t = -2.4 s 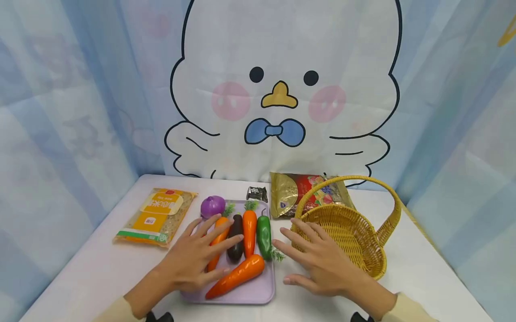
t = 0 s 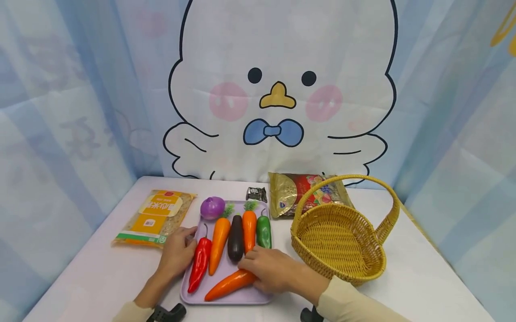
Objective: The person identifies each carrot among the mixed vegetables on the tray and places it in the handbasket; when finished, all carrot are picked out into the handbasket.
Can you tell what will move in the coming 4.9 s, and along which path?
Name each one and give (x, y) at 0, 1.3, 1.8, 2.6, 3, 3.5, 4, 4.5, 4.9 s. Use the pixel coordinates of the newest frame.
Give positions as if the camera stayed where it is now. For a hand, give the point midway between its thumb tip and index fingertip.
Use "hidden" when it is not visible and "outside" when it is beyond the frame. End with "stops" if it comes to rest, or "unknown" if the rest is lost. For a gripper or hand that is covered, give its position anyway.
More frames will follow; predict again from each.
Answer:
orange carrot: (235, 282) (251, 249) (274, 235) (293, 231) (306, 228) (316, 222) (318, 222) (317, 226) (318, 229)
right hand: (249, 275) (266, 246) (284, 231) (305, 225) (318, 221) (328, 214) (329, 217) (328, 223) (328, 225)

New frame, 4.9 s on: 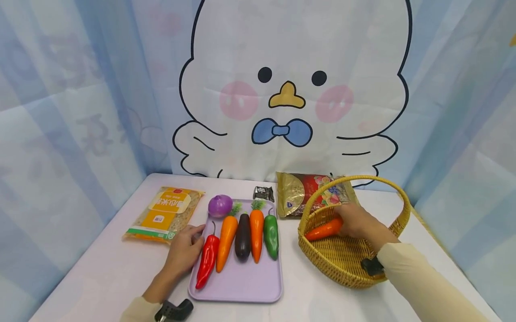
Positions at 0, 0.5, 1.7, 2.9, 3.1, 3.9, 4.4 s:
right hand: (336, 226) (336, 221) (320, 215) (275, 224) (269, 223) (258, 219) (255, 221)

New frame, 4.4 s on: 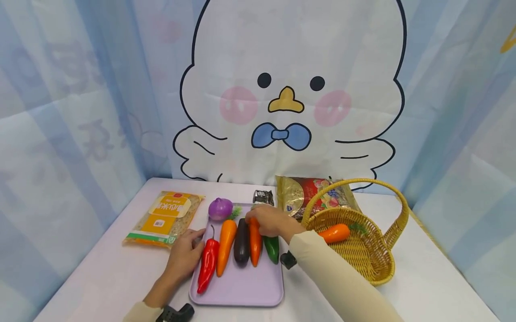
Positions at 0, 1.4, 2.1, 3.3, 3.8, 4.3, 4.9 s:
orange carrot: (255, 239) (251, 239) (241, 235) (260, 241) (282, 232) (302, 230) (323, 229)
right hand: (255, 225) (254, 226) (250, 230) (273, 241) (295, 234) (313, 229) (332, 228)

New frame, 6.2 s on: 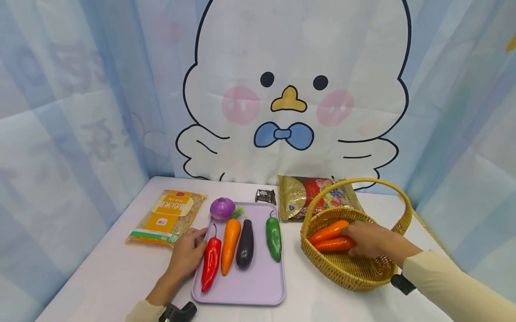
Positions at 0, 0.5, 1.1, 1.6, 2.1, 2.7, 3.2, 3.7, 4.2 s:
right hand: (345, 246) (345, 245) (349, 245) (340, 238) (326, 233) (300, 232) (270, 233) (246, 231) (233, 232)

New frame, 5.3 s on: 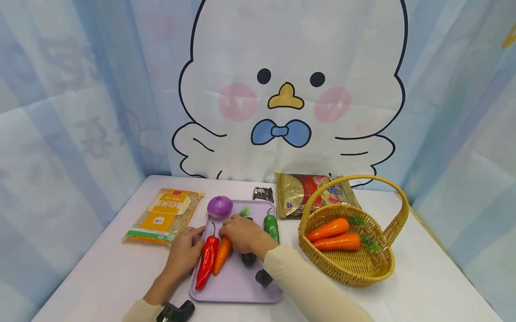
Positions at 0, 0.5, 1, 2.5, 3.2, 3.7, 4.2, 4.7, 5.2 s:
light orange carrot: (224, 249) (225, 249) (225, 251) (248, 241) (264, 241) (290, 241) (315, 239) (332, 240) (340, 244)
right hand: (228, 240) (229, 237) (229, 238) (261, 236) (278, 242) (301, 243) (327, 241) (344, 242) (353, 244)

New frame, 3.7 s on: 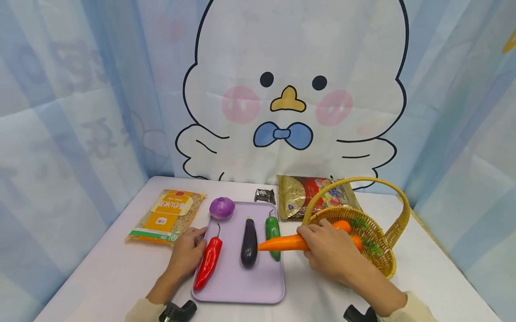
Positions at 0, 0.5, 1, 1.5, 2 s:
light orange carrot: (292, 242) (317, 240) (333, 242) (342, 246) (341, 253)
right hand: (302, 244) (329, 242) (346, 244) (354, 246) (349, 254)

